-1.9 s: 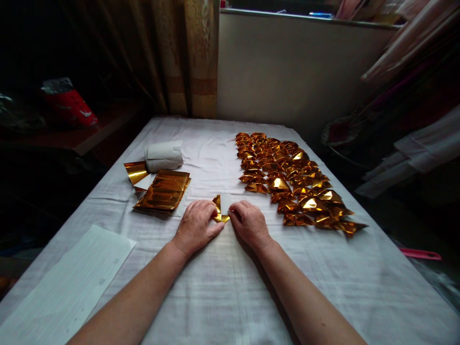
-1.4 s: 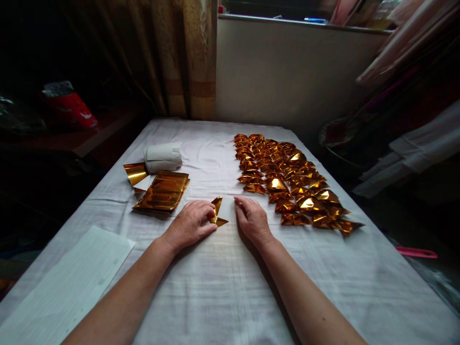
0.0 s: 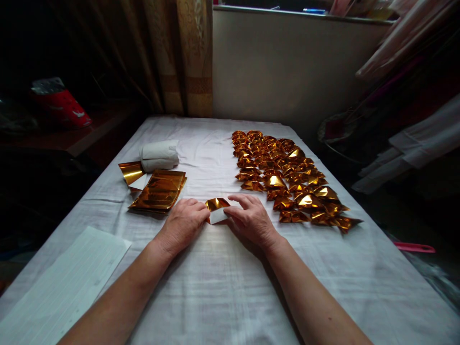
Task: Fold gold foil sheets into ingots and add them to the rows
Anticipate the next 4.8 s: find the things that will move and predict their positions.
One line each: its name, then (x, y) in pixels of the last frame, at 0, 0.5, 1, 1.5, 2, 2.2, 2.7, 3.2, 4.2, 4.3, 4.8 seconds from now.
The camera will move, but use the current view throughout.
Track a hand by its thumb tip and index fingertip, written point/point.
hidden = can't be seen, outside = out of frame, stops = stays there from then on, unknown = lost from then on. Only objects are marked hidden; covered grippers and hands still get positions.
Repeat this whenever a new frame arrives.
left hand: (206, 217)/(208, 221) (210, 218)/(208, 220) (216, 220)/(208, 219) (219, 220)/(209, 213) (213, 222)/(207, 219) (205, 224)/(207, 221) (205, 224)/(207, 221) (206, 220)/(206, 220) (208, 221)/(209, 216) (208, 219)/(209, 216) (204, 215)/(206, 214)
right hand: (229, 214)/(224, 213) (225, 222)/(220, 218) (225, 213)/(226, 209) (226, 212)/(227, 205) (223, 213)/(220, 212) (222, 220)/(218, 213) (217, 224)/(220, 215) (228, 222)/(218, 215) (216, 219)/(217, 210) (218, 218)/(217, 210) (221, 215)/(216, 212)

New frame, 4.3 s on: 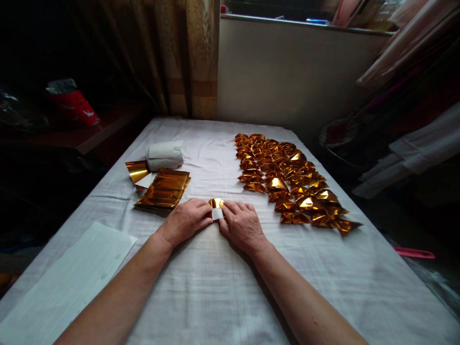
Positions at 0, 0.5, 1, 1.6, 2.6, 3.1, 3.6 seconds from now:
left hand: (211, 218)/(212, 215) (207, 214)/(209, 213) (207, 206)/(207, 205) (206, 205)/(209, 202) (216, 220)/(221, 207) (211, 224)/(212, 205) (206, 212)/(207, 210)
right hand: (220, 217)/(219, 210) (224, 215)/(219, 212) (226, 206)/(225, 210) (230, 205)/(226, 205) (216, 227)/(220, 205) (216, 227)/(221, 205) (224, 217)/(221, 207)

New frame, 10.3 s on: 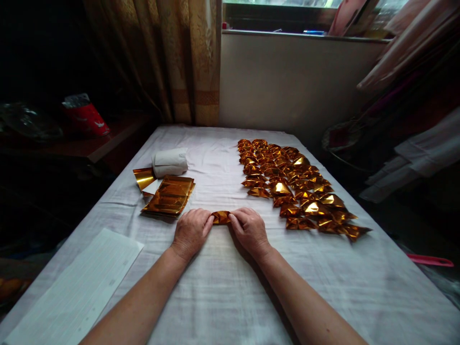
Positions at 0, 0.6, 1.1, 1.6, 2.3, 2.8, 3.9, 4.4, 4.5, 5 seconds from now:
folded gold foil ingot: (221, 218) (221, 218) (221, 218) (227, 216) (263, 202) stops
left hand: (211, 217)/(209, 221) (211, 218)/(210, 221) (211, 217)/(210, 221) (217, 220)/(210, 223) (213, 217)/(210, 222) (212, 217)/(210, 222) (210, 218)/(209, 222) (193, 220)/(195, 217) (181, 218)/(182, 208) (168, 218)/(173, 213)
right hand: (231, 214)/(228, 219) (231, 214)/(227, 219) (231, 215)/(229, 217) (240, 212)/(240, 217) (275, 202)/(275, 205) (270, 199)/(269, 202) (240, 221)/(239, 225) stops

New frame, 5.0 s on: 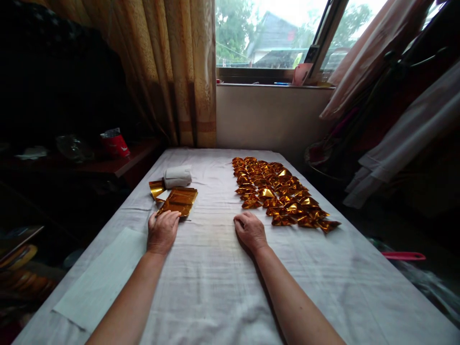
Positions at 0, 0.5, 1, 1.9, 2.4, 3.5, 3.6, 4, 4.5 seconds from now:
gold foil sheet: (178, 202) (180, 203) (193, 206) (217, 214) (219, 222) stops
left hand: (177, 218)/(181, 215) (181, 218)/(182, 218) (187, 218)/(192, 217) (210, 213)/(214, 201) (219, 243)/(221, 226) (226, 245)/(226, 225) stops
right hand: (237, 220)/(234, 222) (237, 220)/(233, 221) (234, 220)/(232, 203) (233, 218)/(232, 219) (236, 236)/(229, 221) (231, 219)/(231, 210) (231, 220)/(231, 210) (231, 222)/(230, 211) (229, 222)/(226, 217)

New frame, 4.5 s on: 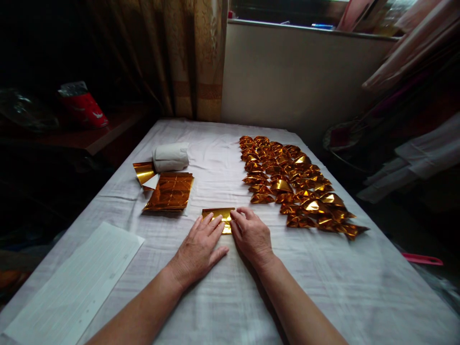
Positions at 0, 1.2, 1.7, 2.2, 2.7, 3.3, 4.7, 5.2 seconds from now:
gold foil sheet: (218, 220) (220, 221) (219, 220) (219, 213) (219, 213) (221, 207) (221, 206) (218, 203)
left hand: (226, 247)/(226, 224) (215, 260)/(224, 232) (202, 256)/(213, 230) (231, 261)/(228, 226) (214, 254)/(210, 222) (217, 244)/(212, 216) (228, 238)/(226, 218) (228, 243)/(222, 216)
right hand: (233, 220)/(230, 213) (234, 226)/(233, 210) (237, 225)/(235, 210) (235, 221)/(237, 207) (236, 220)/(237, 205) (219, 235)/(217, 216) (234, 225)/(230, 213) (227, 227)/(223, 211)

